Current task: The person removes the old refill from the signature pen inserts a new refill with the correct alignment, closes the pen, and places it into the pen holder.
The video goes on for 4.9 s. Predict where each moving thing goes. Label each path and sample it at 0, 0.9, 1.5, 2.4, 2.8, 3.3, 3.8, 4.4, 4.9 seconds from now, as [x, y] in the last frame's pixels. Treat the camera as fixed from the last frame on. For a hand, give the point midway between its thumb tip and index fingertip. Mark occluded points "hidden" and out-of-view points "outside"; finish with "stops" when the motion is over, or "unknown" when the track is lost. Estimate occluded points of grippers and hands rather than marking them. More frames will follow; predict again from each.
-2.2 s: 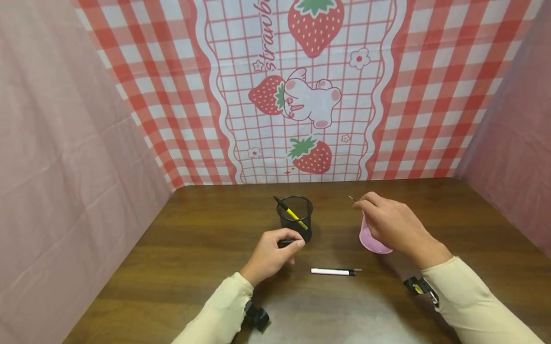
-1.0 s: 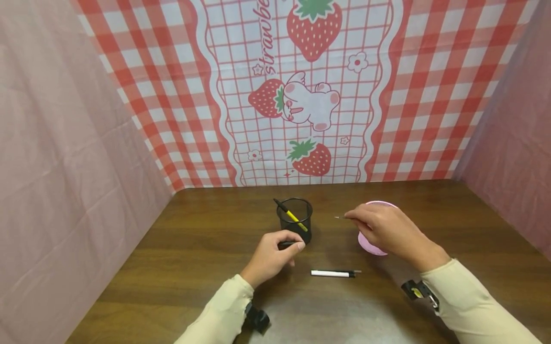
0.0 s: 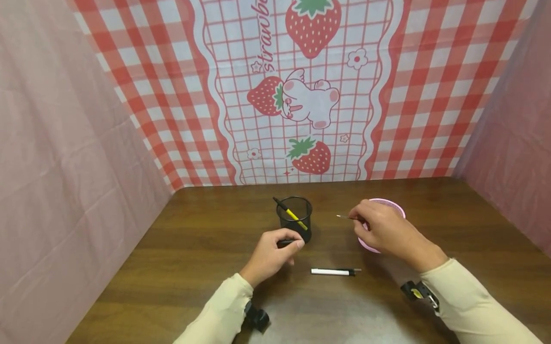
black pen grip section: [288, 243] [288, 243] [290, 244] [290, 245] [293, 246] [293, 245] [294, 247] stops
thin pen refill: [348, 218] [339, 230] [334, 233] [325, 242] [322, 246] [319, 246] [317, 248] [315, 250] [313, 252]
left hand: [308, 243] [308, 245] [310, 246] [309, 247] [312, 247] [311, 247] [312, 249] stops
right hand: [356, 221] [347, 232] [341, 236] [334, 243] [331, 246] [328, 246] [326, 248] [324, 252] [322, 254]

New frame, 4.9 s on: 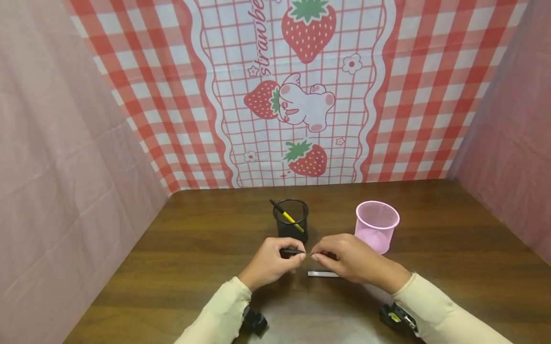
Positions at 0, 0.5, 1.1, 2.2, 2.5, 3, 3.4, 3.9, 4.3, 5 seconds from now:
left hand: [309, 254] [303, 249] [305, 249] [313, 255] [312, 256] [307, 253] [303, 250] stops
right hand: [317, 256] [325, 251] [323, 251] [319, 258] [318, 258] [320, 258] [323, 258] [322, 265] [325, 270] [331, 277]

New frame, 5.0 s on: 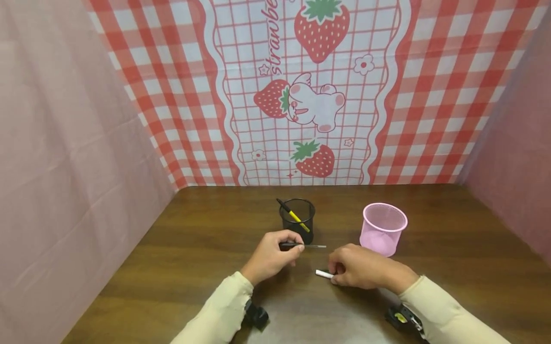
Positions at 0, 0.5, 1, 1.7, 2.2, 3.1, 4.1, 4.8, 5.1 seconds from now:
white pen barrel with black end: [331, 276] [333, 275] [330, 272] [329, 267] [333, 265] [337, 255] [337, 251] stops
right hand: [337, 278] [344, 276] [340, 273] [338, 268] [340, 267] [342, 257] [341, 252] [335, 250] [333, 251]

